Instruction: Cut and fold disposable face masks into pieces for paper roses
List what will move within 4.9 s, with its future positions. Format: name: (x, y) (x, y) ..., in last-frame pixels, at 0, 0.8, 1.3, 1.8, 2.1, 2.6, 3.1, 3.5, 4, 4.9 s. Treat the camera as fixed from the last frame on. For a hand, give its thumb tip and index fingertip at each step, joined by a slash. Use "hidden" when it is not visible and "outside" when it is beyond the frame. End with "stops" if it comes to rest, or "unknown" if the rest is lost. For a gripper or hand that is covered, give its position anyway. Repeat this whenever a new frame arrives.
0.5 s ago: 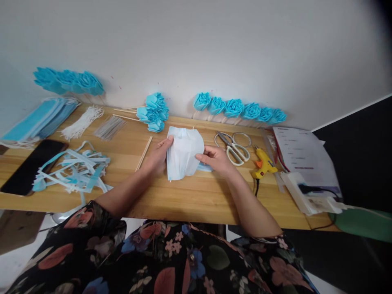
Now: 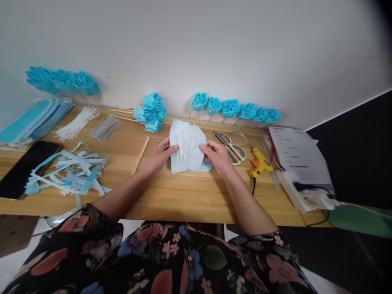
light blue face mask: (187, 147) (188, 142) (190, 140) (189, 139) (186, 143) (194, 170) (195, 148) (194, 145) stops
left hand: (180, 146)/(179, 141) (172, 136)/(174, 136) (179, 149)/(179, 136) (177, 147)/(179, 134) (180, 150)/(181, 136) (184, 171)/(189, 167) (177, 141)/(181, 139) (174, 140)/(172, 135) (170, 138)/(169, 134) (171, 140)/(170, 131)
right hand: (199, 145)/(203, 153) (198, 147)/(199, 152) (204, 141)/(203, 146) (204, 141)/(204, 148) (199, 150)/(199, 158) (213, 143)/(198, 149) (217, 134)/(217, 146) (221, 133)/(218, 141) (219, 134)/(217, 142) (220, 135)/(213, 144)

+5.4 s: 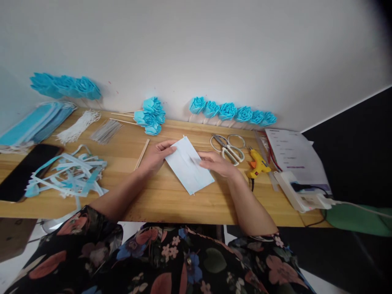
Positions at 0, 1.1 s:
left hand: (178, 147)/(179, 143) (182, 153)/(184, 154)
right hand: (197, 164)/(188, 163) (191, 157)/(190, 160)

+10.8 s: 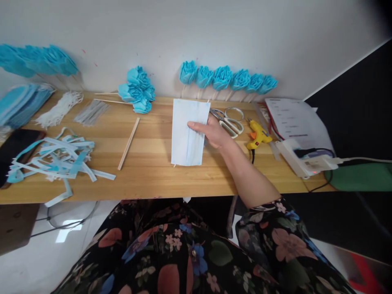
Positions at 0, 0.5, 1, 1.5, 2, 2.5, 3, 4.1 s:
light blue face mask: (189, 132) (196, 135) (207, 123) (193, 129) (182, 121) (181, 124) (180, 124) (178, 121)
right hand: (187, 124)/(186, 120) (196, 121)/(189, 120) (208, 105)/(200, 107) (192, 117)/(191, 116) (200, 105)/(197, 119) (198, 105)/(198, 121) (189, 116)/(194, 126) (189, 118)/(192, 127)

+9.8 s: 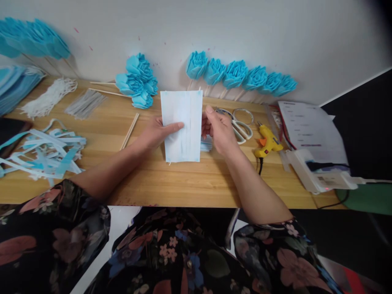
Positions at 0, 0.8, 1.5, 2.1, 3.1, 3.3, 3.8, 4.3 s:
light blue face mask: (182, 127) (183, 125) (184, 125) (186, 126) (187, 129) (190, 125) (193, 121) (189, 117)
left hand: (185, 124)/(184, 123) (184, 122)/(184, 123) (183, 119)/(186, 124) (186, 125)/(186, 126) (186, 126)/(186, 131) (189, 130)/(186, 134) (188, 135)/(185, 136) (186, 126)/(186, 128)
right hand: (207, 104)/(199, 124) (199, 109)/(203, 126) (193, 117)/(199, 128) (196, 114)/(204, 129) (197, 113)/(201, 126) (202, 109)/(203, 123) (210, 103)/(207, 121) (202, 108)/(204, 124)

